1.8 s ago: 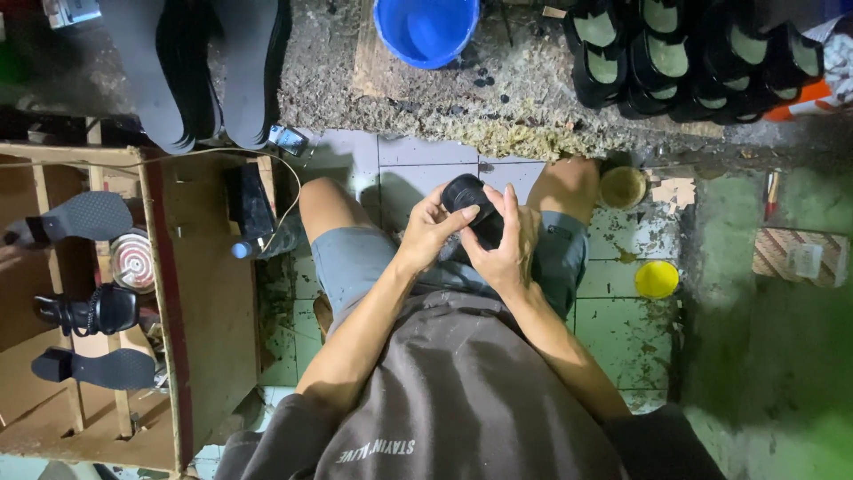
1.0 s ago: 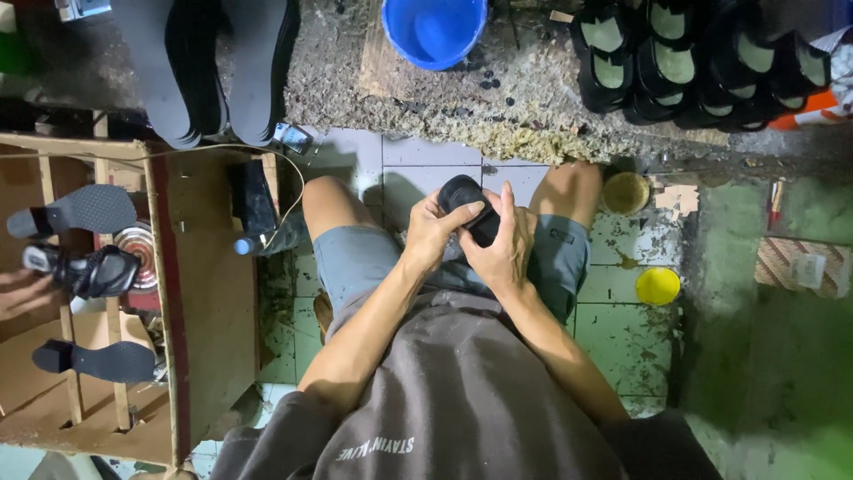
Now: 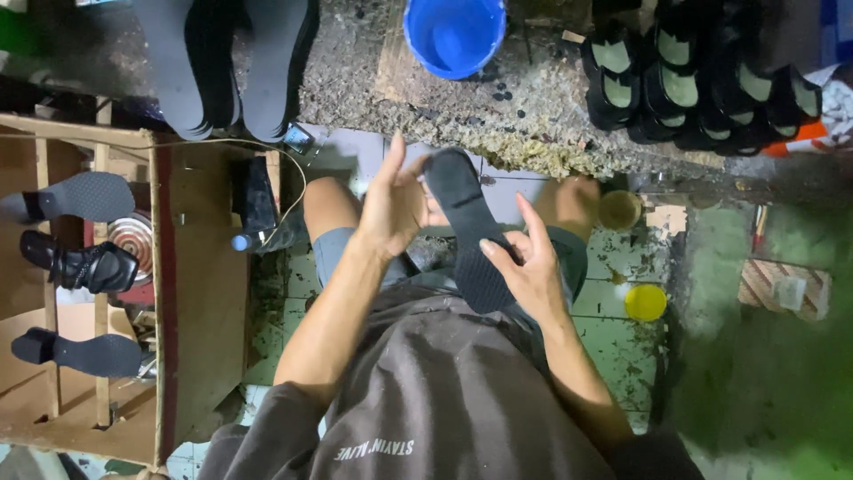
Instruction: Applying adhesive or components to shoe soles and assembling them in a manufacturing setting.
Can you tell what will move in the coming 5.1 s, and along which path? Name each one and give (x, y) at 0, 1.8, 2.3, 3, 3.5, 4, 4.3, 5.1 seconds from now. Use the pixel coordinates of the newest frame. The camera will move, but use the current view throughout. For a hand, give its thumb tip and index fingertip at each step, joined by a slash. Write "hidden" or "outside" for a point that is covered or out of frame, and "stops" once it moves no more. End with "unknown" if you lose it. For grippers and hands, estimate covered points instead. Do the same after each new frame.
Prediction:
black block heel with pale inside: hidden hidden hidden hidden (475, 223) (369, 226) (362, 198) (384, 189)
left hand: (396, 138)/(451, 154) (388, 39)/(387, 24) (364, 56)/(360, 44) (441, 241)/(446, 236) (477, 247)/(477, 206) (376, 239)/(354, 248) (385, 219)/(346, 184) (411, 218)/(360, 172)

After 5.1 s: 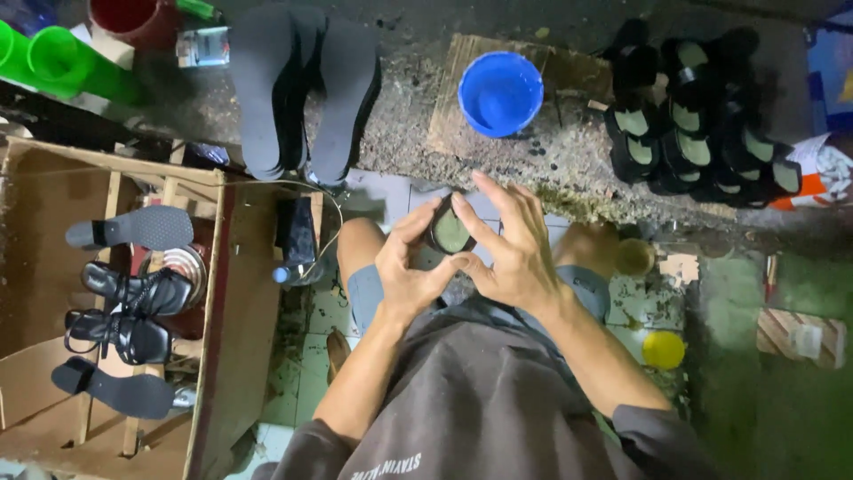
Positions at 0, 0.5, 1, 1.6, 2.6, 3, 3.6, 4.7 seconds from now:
black block heel with pale inside: (450, 229) (452, 241) (449, 261) (451, 248) (531, 232) (576, 227) (538, 252) (511, 235)
black rubber shoe sole: (345, 100) (345, 100) (345, 100) (345, 100) (345, 100) (384, 230) (530, 278) (532, 268)
left hand: (473, 255)/(429, 214) (450, 266)/(443, 216) (432, 283)/(459, 240) (432, 216)/(472, 251) (349, 200)/(344, 143) (388, 241)/(375, 239) (521, 248)/(514, 213) (516, 247)/(510, 223)
right hand: (450, 265)/(452, 199) (462, 299)/(429, 234) (501, 312)/(433, 274) (457, 287)/(431, 230) (521, 260)/(581, 177) (601, 242)/(604, 190) (522, 268)/(591, 240) (509, 256)/(556, 229)

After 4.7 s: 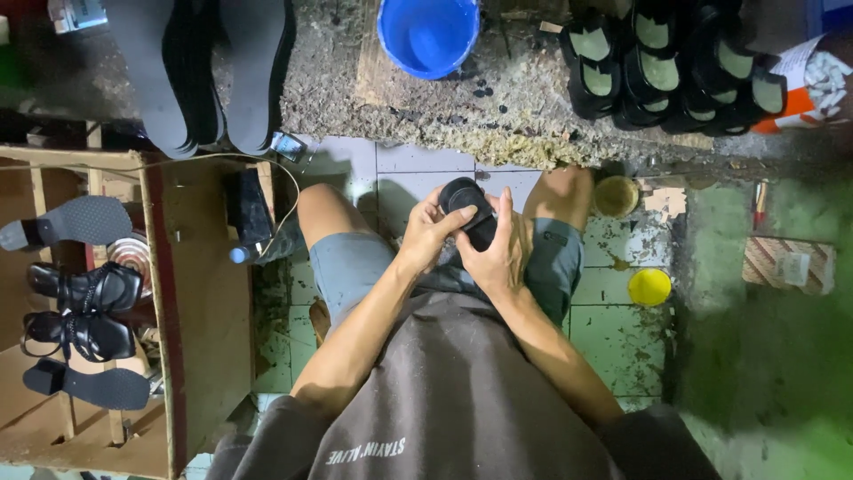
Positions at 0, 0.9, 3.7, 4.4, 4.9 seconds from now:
black block heel with pale inside: hidden hidden hidden (692, 101) (357, 200)
left hand: (471, 210)/(464, 184) (471, 213)/(461, 206) (316, 62)/(316, 67) (462, 200)/(444, 160) (363, 218)/(344, 195)

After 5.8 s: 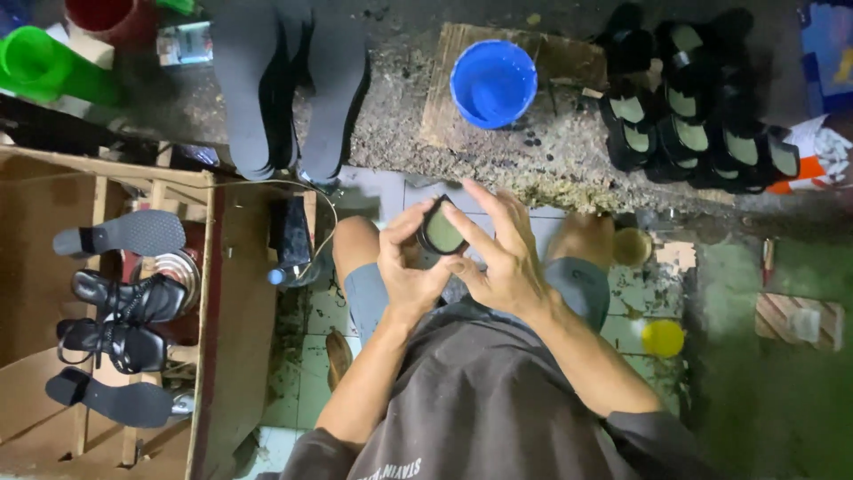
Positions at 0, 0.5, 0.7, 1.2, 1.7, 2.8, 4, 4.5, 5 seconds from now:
black block heel with pale inside: (444, 229) (449, 230) (451, 237) (450, 254) (450, 239) (450, 234) (550, 230) (546, 238) (513, 234)
black rubber shoe sole: (335, 93) (335, 93) (335, 93) (335, 93) (335, 93) (335, 93) (456, 209) (521, 268) (539, 265)
left hand: (467, 252)/(420, 218) (466, 256)/(431, 214) (456, 267)/(437, 217) (439, 277)/(449, 235) (425, 217)/(463, 242) (426, 207)/(457, 231) (466, 236)/(470, 225) (502, 222)/(508, 218) (525, 256)/(511, 214)
right hand: (440, 262)/(442, 202) (453, 278)/(439, 215) (466, 295)/(433, 228) (507, 310)/(439, 271) (465, 292)/(433, 232) (455, 293)/(476, 217) (567, 253)/(584, 190) (540, 259)/(595, 214) (520, 254)/(561, 231)

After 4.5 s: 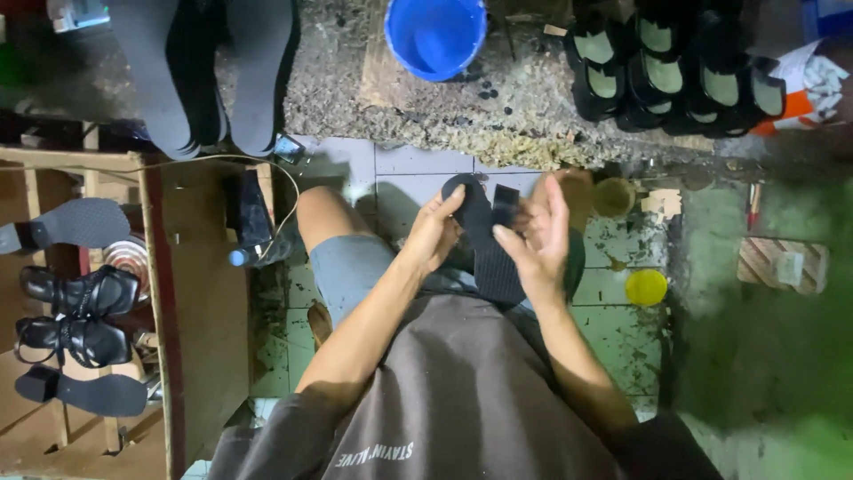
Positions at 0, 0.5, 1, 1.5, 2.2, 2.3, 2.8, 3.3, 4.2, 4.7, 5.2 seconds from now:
black block heel with pale inside: (507, 207) (471, 204) (464, 201) (457, 200) (449, 204) (447, 204) (444, 179) (444, 179) hidden hidden hidden
black rubber shoe sole: (482, 240) (493, 239) (485, 236) (476, 234) (466, 234) (464, 234) (469, 232) (468, 224) hidden hidden hidden
left hand: (463, 189)/(471, 184) (485, 227)/(470, 181) (477, 217)/(469, 189) (475, 213)/(466, 200) (464, 209)/(456, 206) (461, 208)/(455, 206) (382, 157)/(439, 163) (377, 173)/(435, 164) (350, 58)/(351, 47) (349, 59)/(353, 48) (347, 63)/(349, 55)
right hand: (500, 230)/(558, 176) (479, 225)/(517, 200) (473, 221)/(507, 191) (465, 225)/(498, 194) (452, 228)/(481, 197) (451, 228)/(480, 196) (483, 221)/(507, 180) (444, 247)/(501, 179) unknown

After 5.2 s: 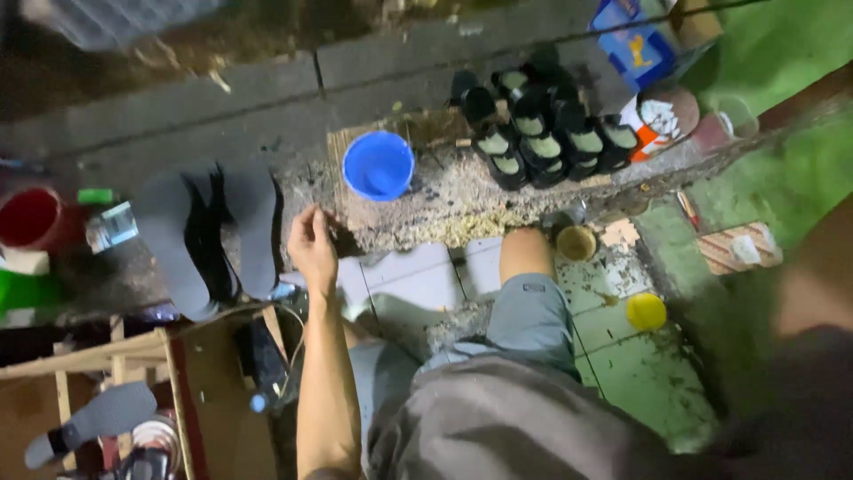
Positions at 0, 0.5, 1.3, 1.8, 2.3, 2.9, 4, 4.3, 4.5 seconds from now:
black block heel with pale inside: hidden hidden (381, 305) (380, 308) (381, 300) (392, 301) (383, 302) (399, 309) (401, 312)
left hand: (319, 214)/(319, 208) (290, 218)/(314, 226) (413, 314)/(374, 295) (401, 319)/(369, 294) (411, 310)/(362, 295) (421, 317)/(375, 292) (355, 307)/(398, 286) (373, 292)/(415, 311) (371, 293)/(412, 314)

